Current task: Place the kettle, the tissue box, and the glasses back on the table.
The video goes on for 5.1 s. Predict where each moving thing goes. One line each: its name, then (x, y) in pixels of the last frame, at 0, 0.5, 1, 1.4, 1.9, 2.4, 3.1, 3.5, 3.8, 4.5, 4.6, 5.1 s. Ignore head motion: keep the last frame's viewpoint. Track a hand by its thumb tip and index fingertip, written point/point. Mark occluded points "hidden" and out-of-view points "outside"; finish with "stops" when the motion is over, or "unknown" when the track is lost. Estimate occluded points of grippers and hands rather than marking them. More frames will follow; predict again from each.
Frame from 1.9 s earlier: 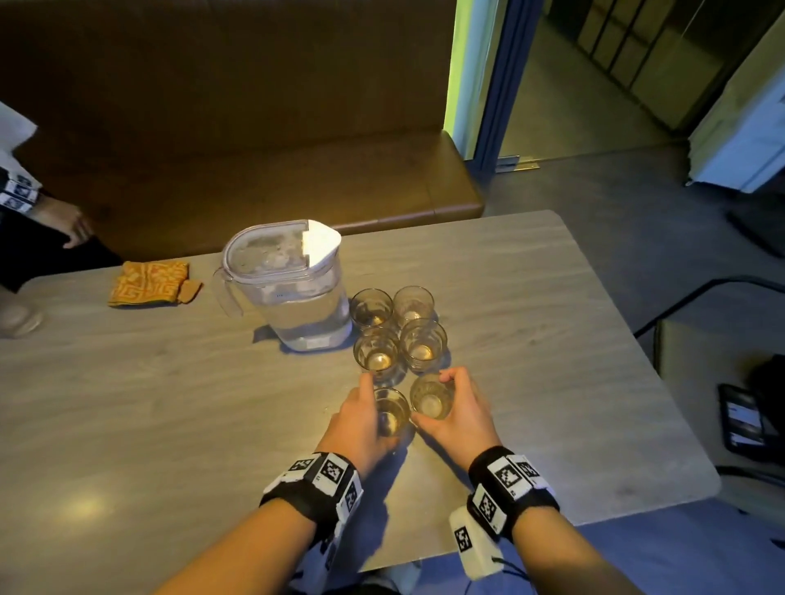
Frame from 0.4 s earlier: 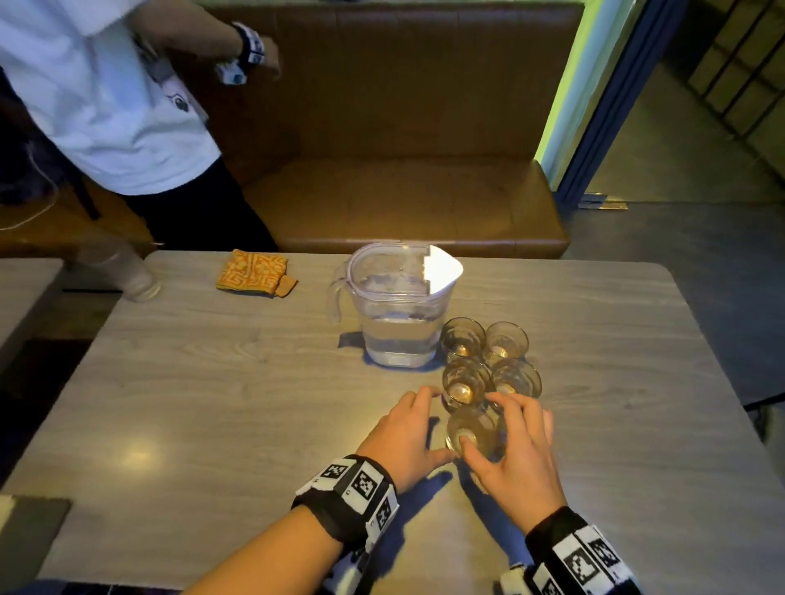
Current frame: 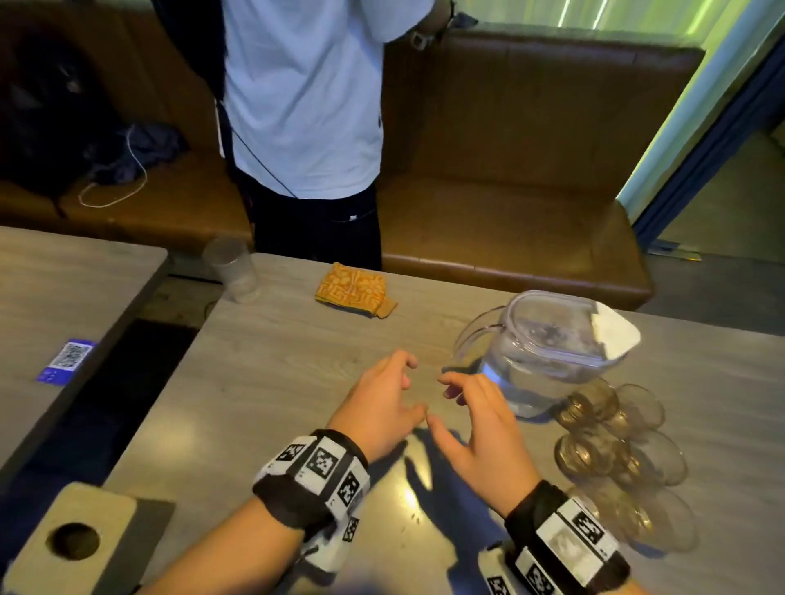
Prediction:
tall ribbed glass: (233, 269) (233, 269) (250, 267) (338, 297) (626, 445) outside (711, 423) (704, 428) (710, 428) stops
left hand: (425, 409)/(422, 371) (231, 286)/(194, 258) (243, 283)/(228, 258) (325, 361)/(325, 298) (637, 551)/(632, 485) (713, 472)/(701, 438) (672, 428)/(697, 410) (672, 440)/(689, 416) (676, 445)/(682, 410) (679, 451)/(701, 414) (639, 461)/(662, 430) (178, 478)/(183, 440)
right hand: (432, 423)/(437, 382) (228, 282)/(265, 255) (222, 272)/(252, 241) (304, 308)/(351, 261) (645, 495)/(688, 408) outside (717, 440)/(748, 400) (704, 446)/(737, 407) (711, 449)/(737, 405) (699, 441)/(721, 399) (654, 450)/(657, 413) (225, 517)/(247, 467)

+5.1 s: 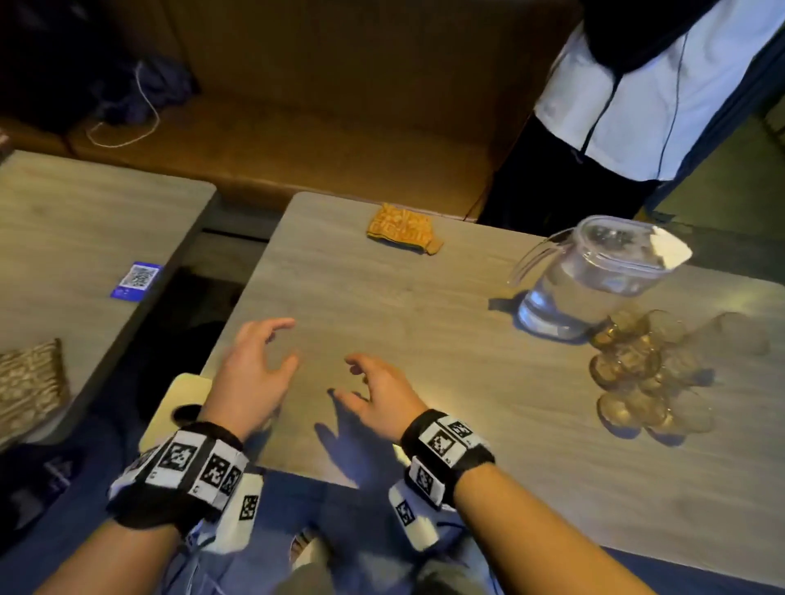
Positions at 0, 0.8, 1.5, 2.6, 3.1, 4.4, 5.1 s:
tissue box with wooden lid: (179, 411) (345, 406) (591, 386) (589, 356) (582, 364) (585, 357) (587, 354)
left hand: (301, 358)/(305, 325) (327, 395)/(330, 361) (586, 373)/(546, 323) (554, 400)/(559, 340) (563, 367)/(544, 346) (558, 343)/(531, 336) (562, 340)/(533, 333)
right hand: (340, 392)/(348, 359) (353, 409)/(373, 399) (582, 365)/(570, 335) (586, 409)/(576, 341) (582, 410)/(571, 343) (590, 359)/(618, 333) (608, 376)/(620, 353)

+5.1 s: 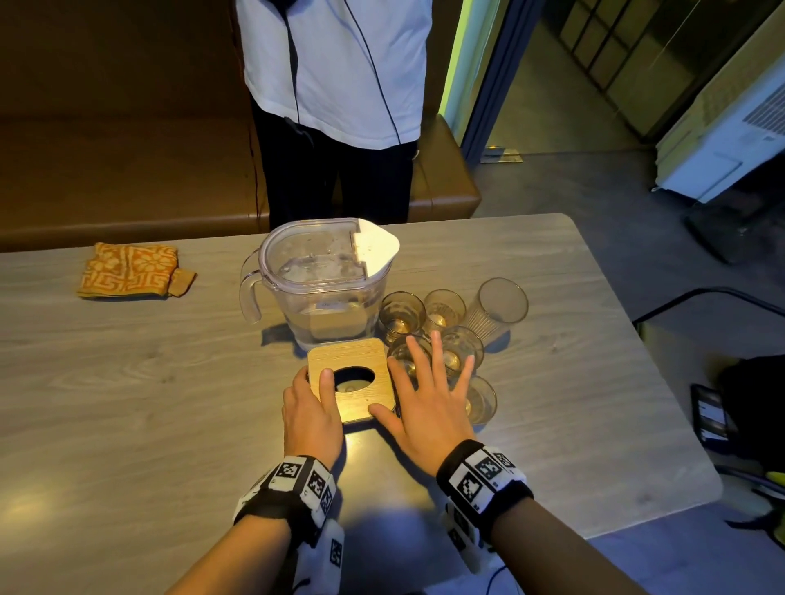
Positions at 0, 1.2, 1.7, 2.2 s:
left hand: (325, 372)/(306, 365) (364, 418)/(311, 353) (370, 421)/(307, 356) (353, 426)/(315, 375)
right hand: (373, 404)/(395, 362) (401, 431)/(457, 366) (398, 431)/(456, 363) (414, 446)/(478, 374)

